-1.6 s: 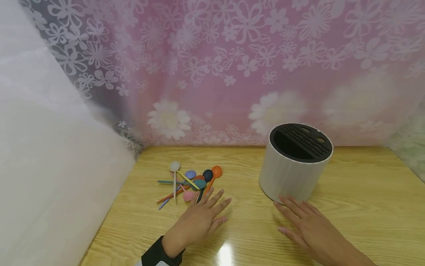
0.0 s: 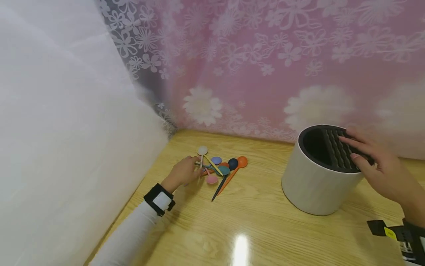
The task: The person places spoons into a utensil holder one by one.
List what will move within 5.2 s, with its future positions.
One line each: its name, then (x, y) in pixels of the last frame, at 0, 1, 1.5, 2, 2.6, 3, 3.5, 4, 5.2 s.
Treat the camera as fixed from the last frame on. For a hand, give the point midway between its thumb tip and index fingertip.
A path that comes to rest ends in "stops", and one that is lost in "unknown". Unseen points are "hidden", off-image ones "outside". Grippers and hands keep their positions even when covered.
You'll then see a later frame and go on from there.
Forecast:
white utensil holder with black top: (323, 171) (304, 201) (297, 201) (290, 200) stops
white spoon: (201, 161) (215, 148) (239, 156) (270, 136) (308, 130) (297, 150) (293, 155) (295, 155) (294, 159)
left hand: (206, 165) (217, 152) (244, 160) (276, 137) (316, 126) (303, 148) (299, 158) (295, 162) unknown
right hand: (349, 145) (316, 175) (310, 174) (305, 175) (303, 174) (305, 174) stops

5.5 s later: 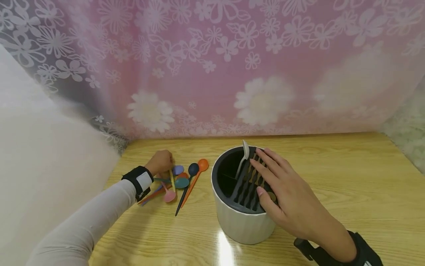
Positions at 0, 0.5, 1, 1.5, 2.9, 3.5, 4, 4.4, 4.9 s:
yellow spoon: (172, 177) (175, 160) (189, 159) (194, 138) (231, 136) (235, 142) (239, 151) (241, 160) (240, 160)
left hand: (175, 165) (186, 154) (196, 158) (200, 135) (244, 122) (240, 142) (241, 158) (240, 156) (231, 150)

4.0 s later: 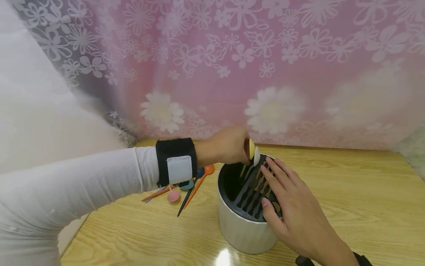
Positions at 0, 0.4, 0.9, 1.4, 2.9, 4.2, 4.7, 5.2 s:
yellow spoon: (250, 156) (251, 165) stops
teal spoon: (184, 185) (184, 185) (184, 185) (184, 185) (189, 149) (242, 128) (245, 140) (240, 156)
left hand: (251, 163) (250, 162) (241, 154) (187, 168) (192, 161) (251, 129) (253, 142) (242, 164)

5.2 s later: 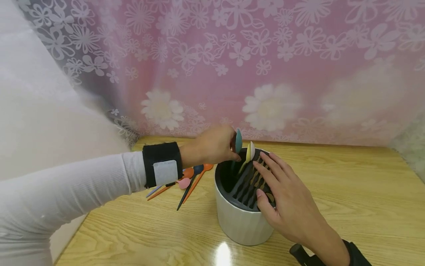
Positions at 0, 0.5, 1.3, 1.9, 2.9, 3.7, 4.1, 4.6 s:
teal spoon: (236, 151) (239, 166) stops
pink spoon: (182, 183) (182, 183) (182, 183) (177, 179) (193, 157) (217, 143) (242, 125) (238, 140)
left hand: (239, 159) (241, 156) (183, 168) (177, 181) (193, 160) (222, 145) (248, 125) (245, 136)

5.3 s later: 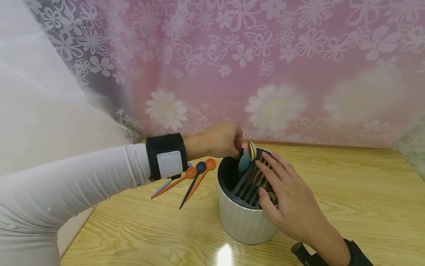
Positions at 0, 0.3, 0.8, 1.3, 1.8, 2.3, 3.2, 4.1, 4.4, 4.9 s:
dark orange spoon: (175, 183) (175, 183) (175, 183) (175, 183) (177, 177) (182, 172) (205, 155) (243, 117) (243, 135) (246, 149)
left hand: (242, 153) (240, 153) (213, 139) (176, 172) (181, 181) (187, 174) (212, 155) (246, 116) (247, 134) (240, 150)

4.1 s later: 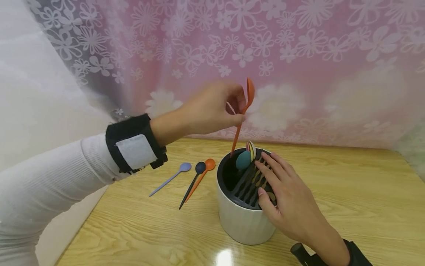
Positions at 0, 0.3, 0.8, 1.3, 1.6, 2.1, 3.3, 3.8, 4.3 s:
dark orange spoon: (242, 117) (242, 135) (246, 150) stops
lavender spoon: (173, 177) (173, 177) (173, 177) (173, 177) (173, 177) (173, 177) (182, 168) (198, 163) (216, 157)
left hand: (246, 117) (247, 134) (240, 150) (233, 145) (215, 150) (182, 171) (190, 170) (200, 161) (212, 144)

